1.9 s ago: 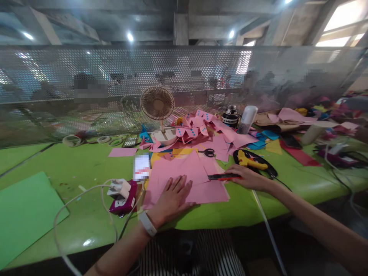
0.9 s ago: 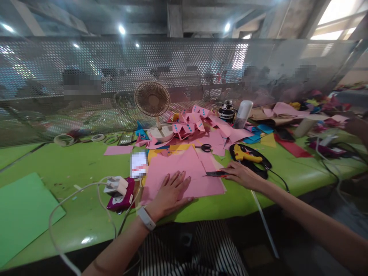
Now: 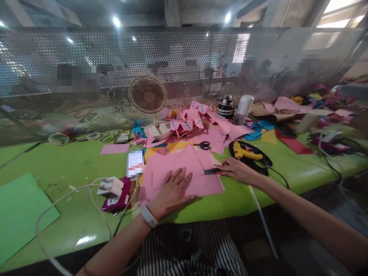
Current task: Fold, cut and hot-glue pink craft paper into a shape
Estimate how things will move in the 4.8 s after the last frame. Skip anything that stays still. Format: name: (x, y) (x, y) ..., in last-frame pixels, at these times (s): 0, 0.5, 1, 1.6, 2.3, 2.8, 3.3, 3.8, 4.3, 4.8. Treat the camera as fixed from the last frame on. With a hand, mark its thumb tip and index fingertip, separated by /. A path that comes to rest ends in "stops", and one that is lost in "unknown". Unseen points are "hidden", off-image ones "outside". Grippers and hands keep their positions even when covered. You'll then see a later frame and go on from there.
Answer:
orange utility knife: (217, 171) (215, 172) (213, 175) (212, 178) (217, 174) (213, 173) (210, 175) (208, 177) (206, 179) (205, 178)
right hand: (221, 173)/(214, 167) (219, 176)/(211, 169) (216, 178)/(208, 171) (214, 181)/(206, 174) (219, 177)/(212, 170) (215, 177)/(209, 171) (215, 178)/(208, 172) (213, 180)/(206, 176) (211, 182)/(204, 178) (207, 182)/(201, 177)

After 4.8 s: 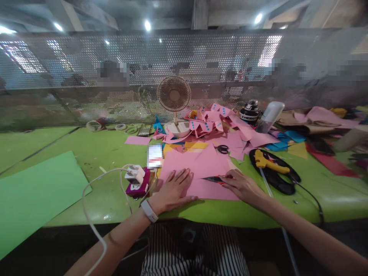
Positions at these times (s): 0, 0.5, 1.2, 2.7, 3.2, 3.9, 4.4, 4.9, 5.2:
orange utility knife: (222, 180) (218, 183) (215, 183) (206, 183) (205, 183) (203, 182) (202, 183) (199, 184) (197, 184)
left hand: (197, 199)/(196, 174) (197, 201)/(195, 175) (195, 200)/(194, 174) (185, 194)/(186, 173) (185, 195)/(184, 173) (184, 203)/(184, 174) unknown
right hand: (225, 184)/(218, 179) (224, 188)/(217, 182) (219, 188)/(213, 183) (210, 189)/(204, 184) (207, 189)/(201, 183) (206, 188)/(200, 182) (206, 189)/(200, 184) (203, 190)/(197, 184) (203, 190)/(196, 184)

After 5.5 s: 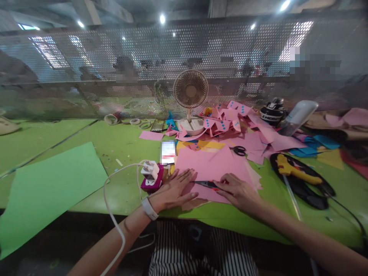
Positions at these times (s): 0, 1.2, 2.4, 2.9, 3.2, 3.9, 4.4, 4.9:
orange utility knife: (213, 185) (256, 157) (270, 164) stops
pink paper sheet: (212, 166) (212, 166) (212, 166) (212, 166) (212, 166) (212, 166) (213, 167) (221, 174)
pink paper offcut: hidden (218, 162) (219, 161) (217, 161) (218, 160) (247, 144) (260, 146) (260, 146)
left hand: (197, 196)/(198, 173) (197, 197)/(197, 175) (208, 192)/(207, 171) (208, 192)/(206, 171) (208, 192)/(206, 171) (207, 192)/(205, 172) (209, 194)/(210, 174) (215, 199)/(217, 176)
right hand: (218, 191)/(211, 183) (242, 162)/(240, 156) (222, 173)/(226, 165) (222, 173)/(226, 167) (221, 172)/(224, 160) (249, 144)/(253, 146) (230, 151)/(230, 149) (211, 148)/(215, 150)

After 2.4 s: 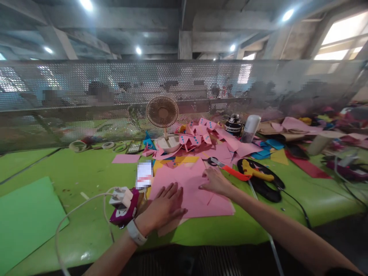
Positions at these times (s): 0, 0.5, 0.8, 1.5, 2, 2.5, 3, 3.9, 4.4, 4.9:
pink paper sheet: (187, 184) (187, 184) (187, 184) (187, 184) (188, 184) (194, 190) (192, 192) (191, 183) (192, 183) (188, 184)
pink paper offcut: (194, 176) (193, 177) (194, 176) (216, 157) (225, 158) stops
left hand: (186, 212)/(185, 189) (186, 212)/(184, 189) (186, 212)/(184, 189) (186, 212)/(184, 190) (187, 213)/(187, 191) (191, 218)/(193, 192) (182, 175)/(182, 181) (190, 200)/(193, 199) (191, 195)/(188, 199) (169, 197)/(166, 203)
right hand: (200, 188)/(203, 179) (200, 188)/(204, 181) (200, 188)/(202, 175) (220, 156)/(224, 158) (206, 165)/(206, 163) (187, 165)/(192, 166) (184, 169)/(184, 167) (206, 197)/(202, 197) (201, 196)/(203, 198) (201, 196)/(204, 197)

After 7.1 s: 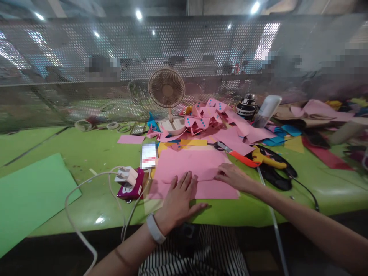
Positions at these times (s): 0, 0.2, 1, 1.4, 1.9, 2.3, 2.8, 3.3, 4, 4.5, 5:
left hand: (208, 207)/(198, 177) (207, 206)/(199, 177) (206, 206)/(198, 179) (205, 205)/(197, 178) (202, 206)/(177, 180) (197, 202)/(174, 180) (213, 213)/(198, 178) (205, 216)/(187, 179) (188, 195)/(174, 182) (198, 181)/(188, 187) (201, 184)/(188, 185)
right hand: (213, 175)/(219, 177) (220, 174)/(226, 177) (202, 209)/(197, 179) (202, 209)/(197, 180) (203, 209)/(198, 180) (203, 209)/(197, 179) (205, 206)/(199, 178) (223, 197)/(217, 171) (220, 176)/(222, 166) (197, 181)/(208, 184) (203, 183)/(214, 182)

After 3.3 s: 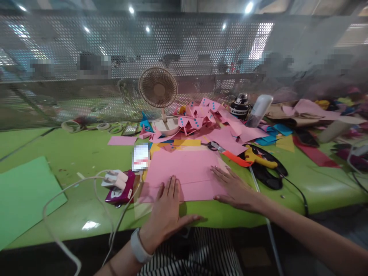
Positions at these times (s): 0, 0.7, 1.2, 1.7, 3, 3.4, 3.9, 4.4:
left hand: (197, 219)/(179, 181) (179, 199)/(166, 185) (190, 183)/(180, 190) (193, 186)/(180, 188) (171, 190)/(156, 195) (161, 191)/(149, 199) (174, 186)/(173, 183) (176, 183)/(177, 185)
right hand: (215, 198)/(210, 172) (212, 178)/(214, 167) (190, 183)/(201, 186) (196, 186)/(206, 183) (195, 185)/(207, 184) (195, 185)/(207, 183) (202, 182)/(201, 179) (208, 177)/(202, 179)

